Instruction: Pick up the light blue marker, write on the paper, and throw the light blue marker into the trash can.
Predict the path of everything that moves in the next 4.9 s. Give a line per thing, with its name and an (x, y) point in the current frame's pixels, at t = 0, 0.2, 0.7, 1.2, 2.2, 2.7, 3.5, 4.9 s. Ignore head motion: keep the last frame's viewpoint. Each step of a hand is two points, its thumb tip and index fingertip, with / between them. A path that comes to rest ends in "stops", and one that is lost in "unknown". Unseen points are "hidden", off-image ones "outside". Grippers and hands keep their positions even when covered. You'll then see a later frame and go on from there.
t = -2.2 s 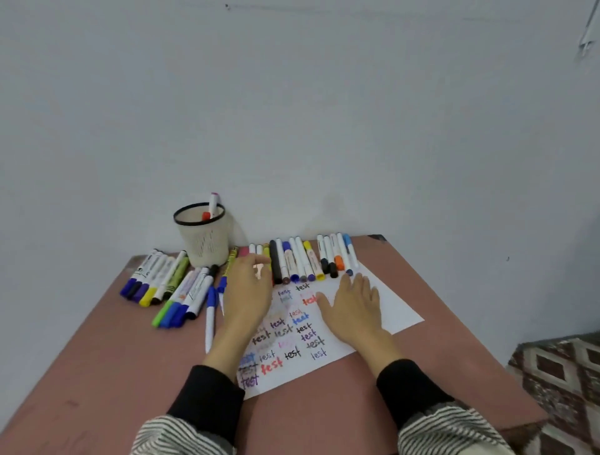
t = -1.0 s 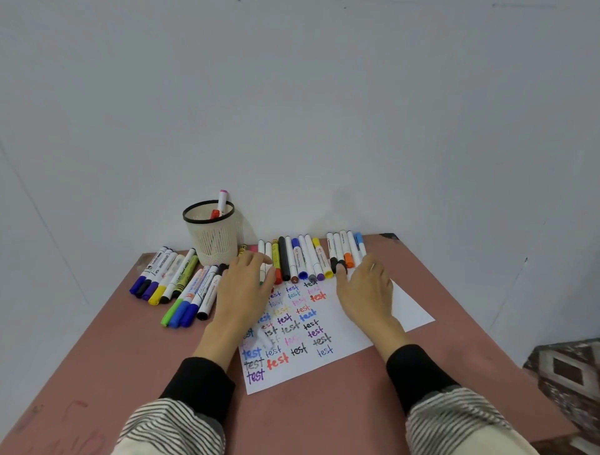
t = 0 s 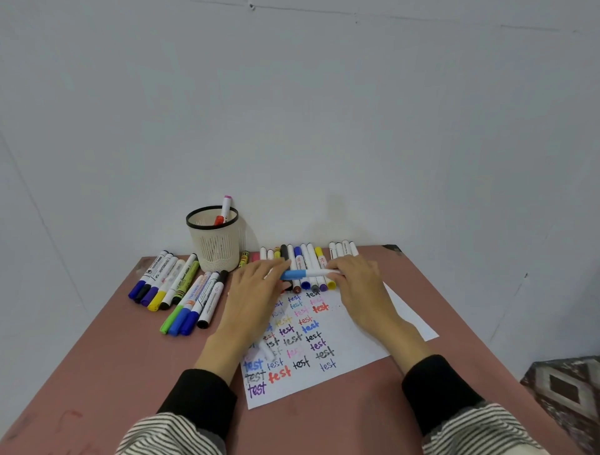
light blue marker: (310, 273) (305, 281) (305, 295) (347, 269) (345, 296) (346, 294) (349, 291) (315, 285)
left hand: (283, 279)/(287, 255) (283, 278)/(289, 266) (291, 289)/(295, 283) (254, 261)/(255, 260) (259, 268)/(257, 267) (261, 269)/(259, 269) (265, 269)/(264, 268) (300, 289)/(304, 284)
right hand: (332, 270)/(326, 267) (329, 283)/(320, 275) (306, 296)/(305, 283) (341, 268)/(334, 256) (319, 292)/(334, 307) (320, 292)/(336, 307) (324, 285)/(339, 303) (318, 276)/(327, 270)

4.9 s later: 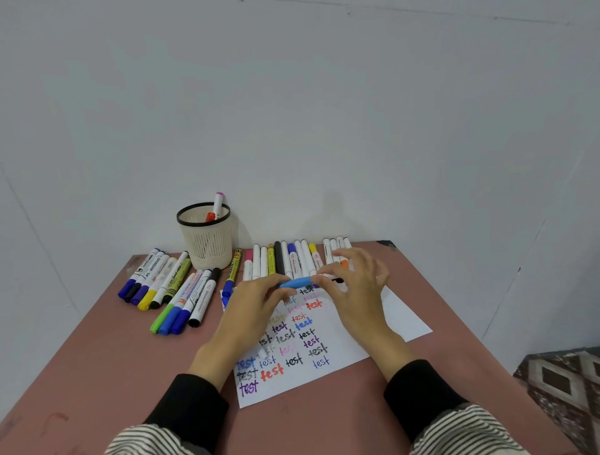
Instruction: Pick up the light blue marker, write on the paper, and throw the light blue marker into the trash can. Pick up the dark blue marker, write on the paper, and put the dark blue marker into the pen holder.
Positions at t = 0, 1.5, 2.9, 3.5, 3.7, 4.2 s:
light blue marker: (307, 281) (553, 318) hidden hidden hidden hidden
left hand: (293, 286)/(297, 280) (464, 322)/(453, 308) (375, 283)/(379, 269) (275, 292)/(282, 287) (282, 298)/(282, 302) (263, 286)/(261, 287)
right hand: (311, 272)/(320, 266) (565, 329)/(546, 326) (440, 282)/(428, 269) (330, 298)/(339, 284) (329, 295)/(339, 282) (334, 288)/(341, 274)

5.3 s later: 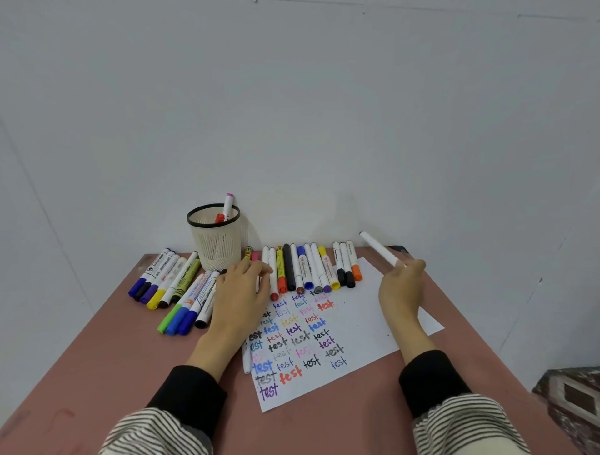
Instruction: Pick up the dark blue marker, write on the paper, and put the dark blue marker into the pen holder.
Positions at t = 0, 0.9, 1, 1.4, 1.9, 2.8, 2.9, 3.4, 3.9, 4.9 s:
white marker with dark blue end: (383, 251) (295, 271) (298, 270) (273, 267) (306, 278) (330, 280) (332, 280) (358, 267) (362, 277) (360, 281)
left hand: (266, 271)/(271, 267) (275, 270)/(285, 259) (274, 267)/(285, 259) (279, 263)/(277, 263) (295, 287)/(295, 272) (305, 296)/(301, 281) (308, 296)/(300, 276) (276, 269)/(281, 271) (283, 276)/(278, 288) (284, 281)/(276, 294)
right hand: (401, 263)/(399, 264) (334, 269)/(329, 273) (332, 265)/(332, 267) (340, 262)/(335, 266) (330, 263)/(326, 270) (323, 265)/(329, 274) (321, 263)/(325, 275) (352, 261)/(333, 258) (325, 270)/(325, 281) (327, 293)/(341, 300)

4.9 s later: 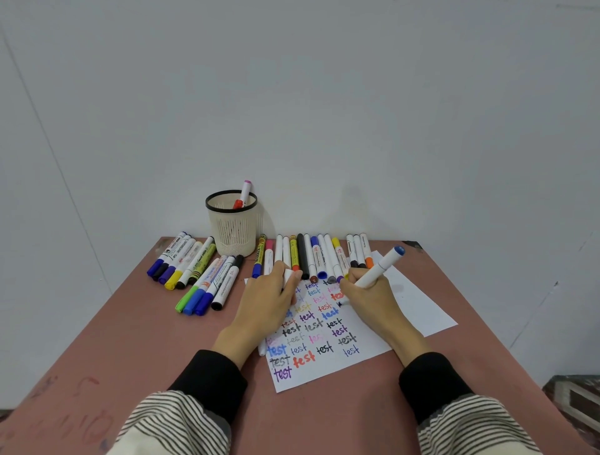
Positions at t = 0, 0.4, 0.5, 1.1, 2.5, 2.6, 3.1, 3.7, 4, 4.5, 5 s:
white marker with dark blue end: (374, 273) (375, 272) (375, 274) (379, 269) (382, 266) (378, 265) (358, 268) (358, 269) (357, 270) (349, 261) (250, 213)
left hand: (300, 269)/(291, 281) (299, 269)/(291, 281) (299, 269)/(291, 280) (300, 269)/(291, 282) (299, 262)/(304, 265) (298, 263)/(303, 249) (313, 269)/(320, 270) (314, 265)/(320, 277) (312, 260)/(310, 283) (307, 245)/(318, 252) (230, 205)/(235, 207)
right hand: (341, 283)/(355, 291) (343, 282)/(356, 290) (343, 282)/(357, 290) (349, 280)/(366, 286) (368, 249)/(351, 254) (365, 252)/(352, 257) (354, 253)/(360, 262) (354, 259)/(360, 288) (350, 260)/(354, 287) (346, 245)/(353, 277) (339, 276)/(338, 262)

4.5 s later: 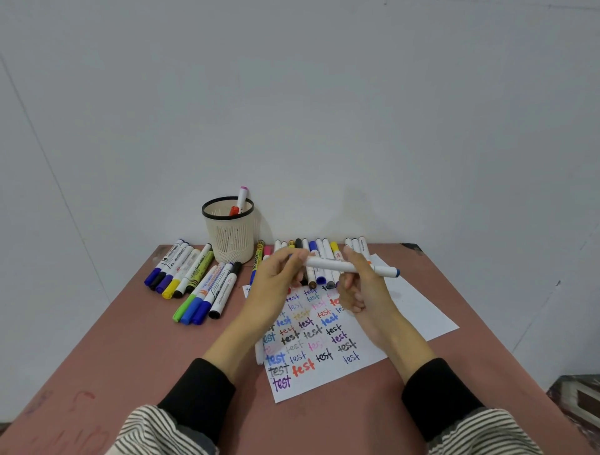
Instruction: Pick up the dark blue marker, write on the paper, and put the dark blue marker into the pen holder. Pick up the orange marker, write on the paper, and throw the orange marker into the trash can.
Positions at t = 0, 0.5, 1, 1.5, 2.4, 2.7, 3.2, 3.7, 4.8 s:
white marker with dark blue end: (347, 266) (245, 221) (206, 198) (209, 207) stops
orange marker: (365, 249) (365, 249) (365, 249) (365, 249) (341, 235) (303, 254) (323, 275) (344, 281) (368, 279)
left hand: (304, 251)/(315, 258) (225, 213)/(230, 215) (210, 193)/(209, 191) (272, 259)/(275, 250) (295, 256)/(299, 249) (295, 249)/(308, 248) (321, 282)/(317, 275) (329, 289)/(311, 306) (292, 265)/(283, 281)
right hand: (343, 250)/(352, 282) (338, 281)/(337, 267) (334, 286)/(330, 268) (334, 287)/(330, 268) (365, 247)/(362, 251) (337, 256)/(332, 257) (344, 249)/(338, 266) (339, 265)/(341, 277) (331, 274)/(342, 298)

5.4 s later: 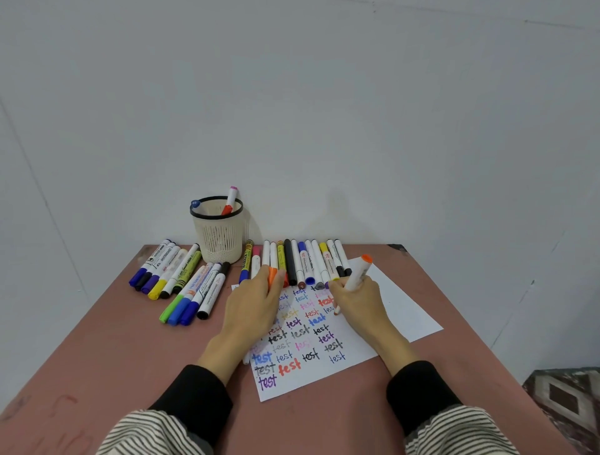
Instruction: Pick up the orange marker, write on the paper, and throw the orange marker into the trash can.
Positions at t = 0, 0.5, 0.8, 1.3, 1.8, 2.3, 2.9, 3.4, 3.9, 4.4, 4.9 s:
orange marker: (355, 278) (356, 278) (355, 278) (353, 276) (367, 276) (354, 265) (327, 271) (330, 266) (402, 273) (579, 372) outside
left hand: (283, 268)/(274, 289) (283, 271)/(273, 293) (284, 271)/(274, 291) (287, 272)/(276, 289) (286, 271)/(279, 280) (294, 274)/(292, 275) (299, 275)/(304, 270) (295, 262)/(295, 286) (329, 283)/(336, 279) (481, 336)/(455, 313) (479, 337)/(453, 314)
right hand: (331, 282)/(338, 298) (330, 283)/(339, 300) (331, 284)/(339, 301) (334, 282)/(341, 298) (344, 269)/(340, 275) (337, 267)/(334, 257) (329, 267)/(327, 265) (331, 263)/(323, 262) (406, 259)/(397, 274) (588, 355)/(586, 375) outside

